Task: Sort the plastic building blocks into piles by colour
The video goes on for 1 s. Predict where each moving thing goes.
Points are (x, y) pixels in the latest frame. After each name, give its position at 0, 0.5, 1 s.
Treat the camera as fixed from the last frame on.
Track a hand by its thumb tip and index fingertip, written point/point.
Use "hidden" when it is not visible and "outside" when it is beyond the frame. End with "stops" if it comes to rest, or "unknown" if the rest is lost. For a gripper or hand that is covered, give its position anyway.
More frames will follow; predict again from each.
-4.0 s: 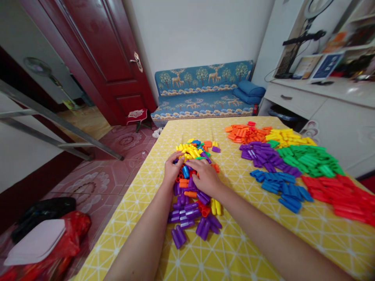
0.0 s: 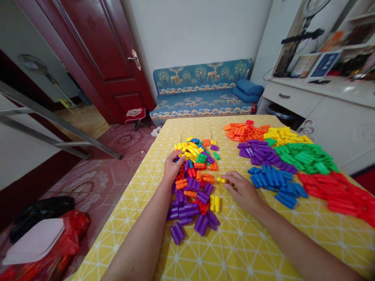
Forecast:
yellow plastic block: (221, 180) (265, 134) hidden
right hand: (227, 184)/(219, 179) (267, 134)/(268, 132) (249, 149)/(249, 142)

